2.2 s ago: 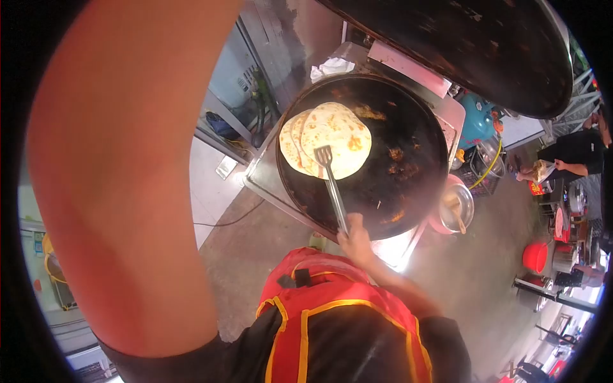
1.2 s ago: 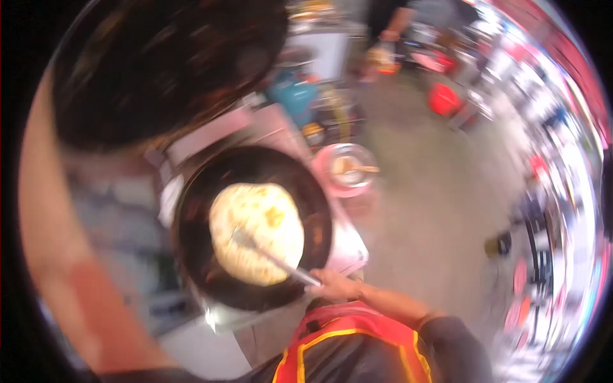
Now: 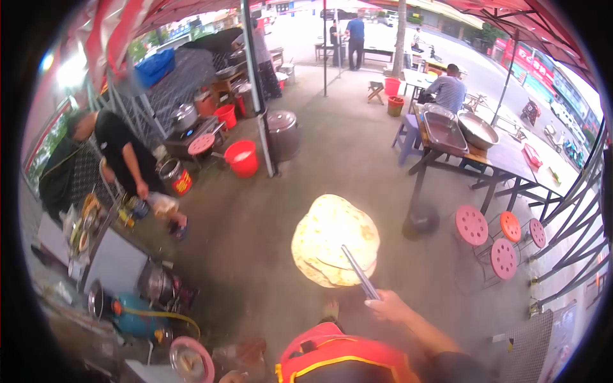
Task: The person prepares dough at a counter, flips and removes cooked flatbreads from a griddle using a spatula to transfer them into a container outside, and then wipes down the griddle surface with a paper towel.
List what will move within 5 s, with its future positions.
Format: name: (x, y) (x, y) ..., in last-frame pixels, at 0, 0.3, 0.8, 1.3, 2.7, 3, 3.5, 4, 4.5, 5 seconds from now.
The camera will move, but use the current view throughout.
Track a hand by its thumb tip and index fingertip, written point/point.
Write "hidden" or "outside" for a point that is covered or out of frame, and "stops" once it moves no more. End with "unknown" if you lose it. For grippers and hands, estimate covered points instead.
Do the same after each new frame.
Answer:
metal slotted tongs: (359, 271) (389, 165) (383, 94) (371, 68) (365, 46) (366, 43) (369, 42) stops
stack of cooked flatbreads: (335, 241) (377, 149) (376, 85) (366, 62) (363, 43) (364, 41) (367, 40) stops
left hand: (242, 362)/(237, 364) (294, 197)/(289, 195) (304, 176)/(301, 182) (328, 78)/(327, 80) (334, 70)/(333, 73) (341, 63)/(339, 66) (353, 51)/(351, 53) (347, 58)/(345, 59) (355, 54)/(354, 56) (356, 54)/(356, 55)
right hand: (367, 304)/(368, 305) (395, 194)/(398, 198) (385, 104)/(386, 106) (372, 73)/(372, 74) (365, 47)/(366, 48) (366, 45)/(366, 45) (369, 43)/(369, 44) stops

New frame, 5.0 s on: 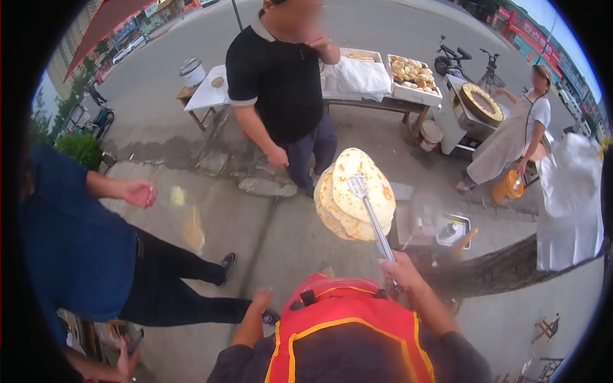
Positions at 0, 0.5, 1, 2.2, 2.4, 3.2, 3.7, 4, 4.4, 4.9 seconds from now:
metal slotted tongs: (374, 218) (361, 127) (333, 80) (275, 103) (283, 126) (316, 252) outside outside outside hidden
stack of cooked flatbreads: (354, 195) (347, 113) (321, 76) (303, 60) (303, 60) hidden hidden hidden hidden hidden
left hand: (270, 289)/(270, 293) (277, 233)/(275, 232) (296, 213)/(295, 213) (309, 138)/(305, 145) (329, 164)/(326, 172) (375, 260)/(376, 259) (410, 277)/(411, 270) (393, 324)/(395, 320) unknown
right hand: (380, 263)/(385, 266) (370, 154)/(374, 158) (339, 92)/(342, 95) (295, 101)/(294, 103) (299, 117)/(294, 118) (321, 228)/(310, 227) (324, 373)/(314, 375) outside outside unknown

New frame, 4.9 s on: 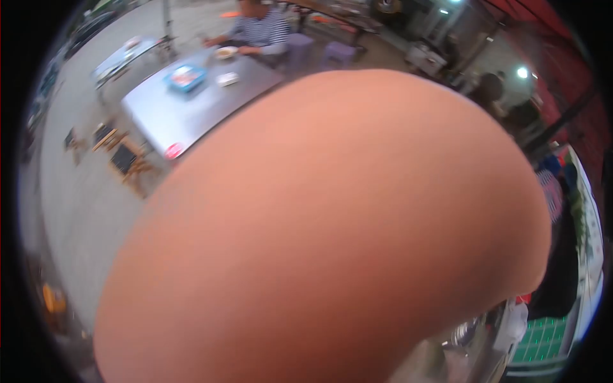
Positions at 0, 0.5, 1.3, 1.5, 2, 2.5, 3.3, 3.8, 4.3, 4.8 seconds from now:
metal slotted tongs: (360, 305) (417, 192) (424, 133) (424, 124) (420, 75) (423, 70) (425, 58) (429, 56) (426, 58) (424, 57)
left hand: (405, 353)/(411, 340) (431, 118)/(432, 118) (346, 104)/(341, 106) (377, 64)/(372, 66) (373, 67)/(371, 69) (388, 45)/(386, 46) (390, 49)/(389, 49) (406, 38)/(405, 39) (411, 43)/(409, 44) (409, 42)/(408, 43)
right hand: (356, 299)/(367, 294) (412, 200)/(418, 204) (417, 136)/(419, 141) (422, 127)/(423, 131) (421, 74)/(422, 78) (422, 68)/(425, 72) (423, 57)/(424, 59) stops

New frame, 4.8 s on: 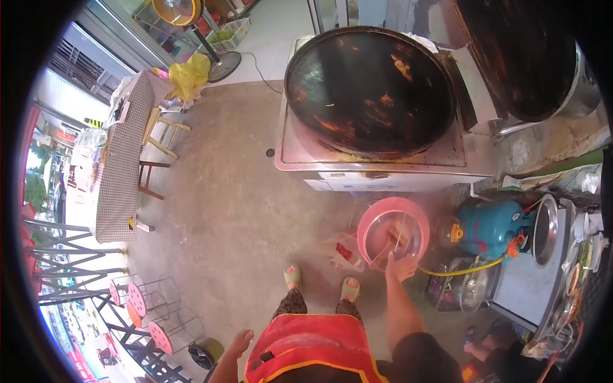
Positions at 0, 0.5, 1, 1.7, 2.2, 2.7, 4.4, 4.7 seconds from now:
left hand: (252, 333)/(254, 335) (208, 247)/(212, 246) (204, 259)/(205, 260) (188, 226)/(189, 228) (160, 154)/(164, 159) (169, 128)/(170, 134) (252, 2)/(253, 4) outside
right hand: (393, 255)/(411, 255) (362, 279)/(372, 281) (261, 208)/(268, 204) (245, 159)/(251, 158) (212, 116)/(214, 119) (245, 72)/(248, 72) outside outside

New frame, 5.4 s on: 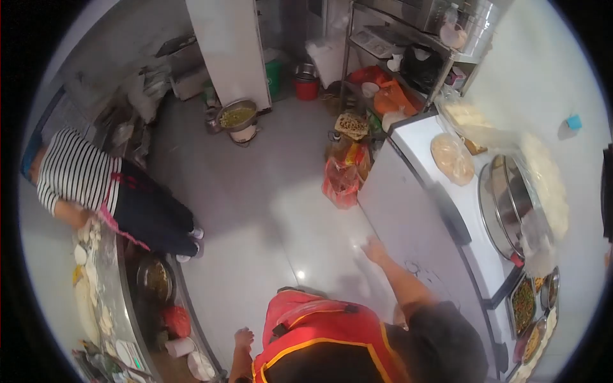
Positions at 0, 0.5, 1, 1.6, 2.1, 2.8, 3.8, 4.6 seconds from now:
white paper towel roll: (395, 63) (395, 63) (394, 61) (371, 55) (359, 58) (348, 61) (390, 56) hidden
white paper towel sheet: hidden hidden hidden hidden (363, 56) (349, 69) (342, 81) (325, 123)
left hand: (256, 334)/(255, 334) (227, 206)/(226, 206) (258, 122)/(262, 128) (348, 49)/(352, 53) (363, 50)/(366, 57) (351, 53)/(352, 62) (392, 52)/(395, 49) (354, 88)/(371, 94)
right hand: (362, 246)/(368, 240) (361, 108)/(378, 112) (385, 60)/(400, 61) (360, 52)/(369, 57) (363, 54)/(369, 59) (343, 68)/(358, 71) (348, 83)/(348, 81) (323, 123)/(331, 128)

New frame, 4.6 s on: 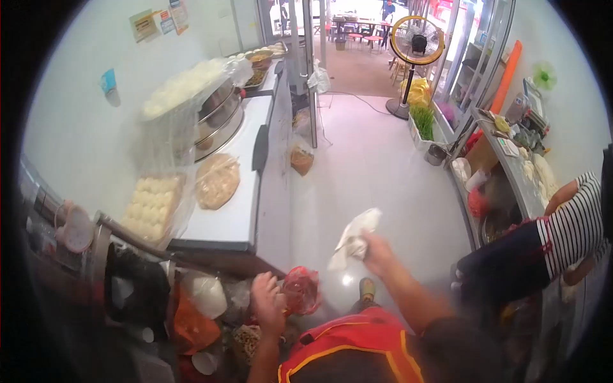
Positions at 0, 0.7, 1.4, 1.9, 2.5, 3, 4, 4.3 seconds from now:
white paper towel sheet: (354, 240) (392, 147) (370, 77) (360, 50) (356, 32) (342, 26) (307, 26) (294, 28)
left hand: (278, 294)/(257, 276) (385, 152)/(385, 155) (371, 76)/(370, 79) (360, 49)/(362, 53) (356, 31)/(357, 33) (343, 27)/(344, 28) (312, 29)/(314, 30) (325, 47)/(325, 49)
right hand: (361, 232)/(350, 231) (395, 145)/(392, 145) (379, 81)/(380, 76) (364, 52)/(363, 48) (357, 34)/(357, 33) (345, 26)/(345, 24) (308, 25)/(307, 25) (296, 28)/(294, 28)

